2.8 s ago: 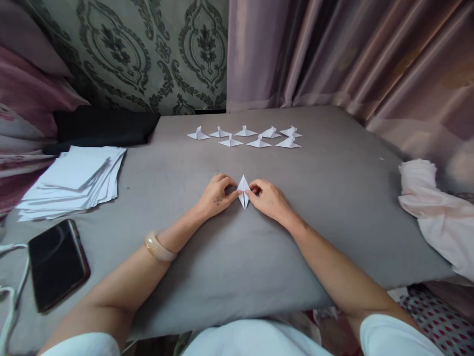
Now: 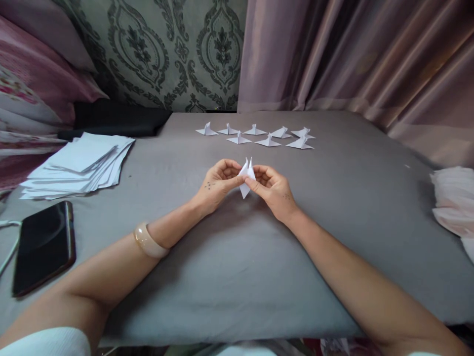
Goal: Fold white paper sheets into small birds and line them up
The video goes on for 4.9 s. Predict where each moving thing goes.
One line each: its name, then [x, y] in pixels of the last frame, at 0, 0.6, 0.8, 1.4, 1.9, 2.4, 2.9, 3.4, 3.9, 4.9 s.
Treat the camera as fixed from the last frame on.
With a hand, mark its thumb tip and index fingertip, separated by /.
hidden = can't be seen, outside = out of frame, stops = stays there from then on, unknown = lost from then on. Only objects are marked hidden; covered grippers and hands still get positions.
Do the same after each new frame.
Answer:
white folded paper bird: [246, 177] [245, 178] [247, 185] [250, 189] [250, 185] [248, 185] [246, 189] [246, 181] [247, 184] [247, 191]
left hand: [248, 177]/[240, 173] [250, 179]/[247, 176] [252, 182]/[250, 181] [254, 184]/[252, 185] [251, 185]/[252, 181] [250, 180]/[248, 182] [252, 180]/[249, 183] [251, 177]/[247, 179] [245, 180]/[243, 174] [241, 190]/[242, 192]
right hand: [245, 180]/[248, 172] [248, 181]/[251, 171] [250, 178]/[249, 175] [254, 176]/[255, 180] [257, 173]/[258, 178] [254, 176]/[254, 177] [253, 177]/[253, 179] [252, 175]/[251, 174] [253, 180]/[254, 176] [256, 194]/[252, 195]

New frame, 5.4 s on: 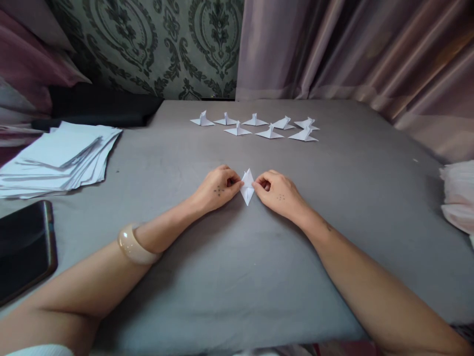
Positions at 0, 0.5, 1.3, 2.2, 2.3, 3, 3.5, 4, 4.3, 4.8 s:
white folded paper bird: [247, 187] [247, 187] [246, 187] [247, 187] [250, 186] [255, 181] [254, 169] [246, 170] [250, 180] [249, 183]
left hand: [242, 184]/[240, 188] [240, 185]/[239, 184] [234, 204]/[237, 205] [243, 185]/[239, 189] [247, 183]/[241, 188] [255, 177]/[246, 170] [256, 181]/[248, 166] [244, 177]/[246, 177] [242, 182]/[246, 183] [242, 189]/[242, 192]
right hand: [255, 184]/[256, 190] [254, 185]/[257, 189] [261, 194]/[248, 189] [259, 189]/[251, 186] [258, 186]/[255, 178] [255, 182]/[252, 180] [258, 175]/[252, 169] [256, 180]/[258, 163] [262, 179]/[255, 182] [256, 190]/[253, 193]

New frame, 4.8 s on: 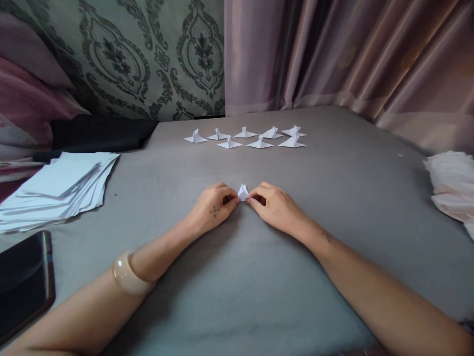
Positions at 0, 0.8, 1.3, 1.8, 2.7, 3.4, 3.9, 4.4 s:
left hand: [237, 199]/[237, 203] [238, 196]/[237, 200] [238, 199]/[234, 202] [238, 199]/[243, 203] [224, 197]/[237, 201] [233, 201]/[237, 197] [239, 202]/[242, 203] [236, 198]/[236, 201]

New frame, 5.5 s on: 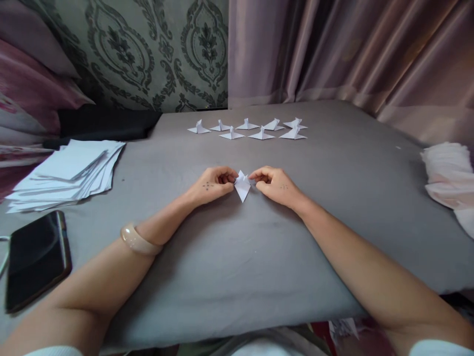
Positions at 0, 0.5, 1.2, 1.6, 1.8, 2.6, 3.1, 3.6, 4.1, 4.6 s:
left hand: [232, 186]/[238, 180] [237, 185]/[240, 183] [247, 182]/[241, 181] [246, 183]/[242, 182] [245, 183]/[243, 183] [243, 185]/[245, 184] stops
right hand: [259, 185]/[249, 180] [249, 184]/[248, 187] [248, 185]/[248, 182] [247, 185]/[246, 185] [245, 179]/[245, 184] [244, 178]/[247, 185] [242, 179]/[248, 185] [245, 181]/[249, 185] [247, 184]/[250, 187] [248, 183]/[252, 187]

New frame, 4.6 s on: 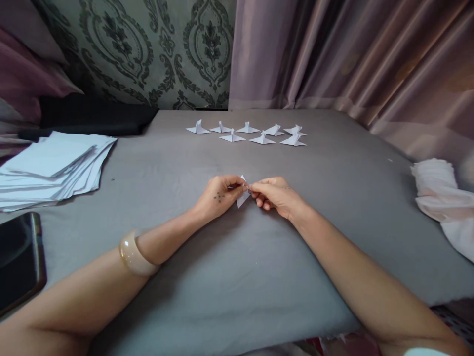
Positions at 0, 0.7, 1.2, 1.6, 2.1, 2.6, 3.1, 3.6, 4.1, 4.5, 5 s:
white folded paper bird: [243, 192] [243, 191] [244, 192] [244, 192] [242, 189] [239, 185] [235, 180] [238, 183] [237, 182] [240, 187] [240, 191]
left hand: [247, 188]/[249, 191] [248, 187]/[250, 189] [250, 187]/[250, 190] [249, 187]/[249, 189] [246, 186]/[245, 184] [233, 186]/[232, 187] [220, 179]/[225, 174] [228, 185]/[230, 185] [234, 187]/[231, 181] [238, 188]/[236, 178] [240, 188]/[240, 190]
right hand: [249, 189]/[253, 193] [249, 190]/[248, 190] [251, 188]/[249, 191] [251, 189]/[249, 192] [252, 185]/[248, 188] [261, 182]/[256, 174] [253, 189]/[244, 188] [252, 185]/[247, 182] [246, 188]/[244, 191] stops

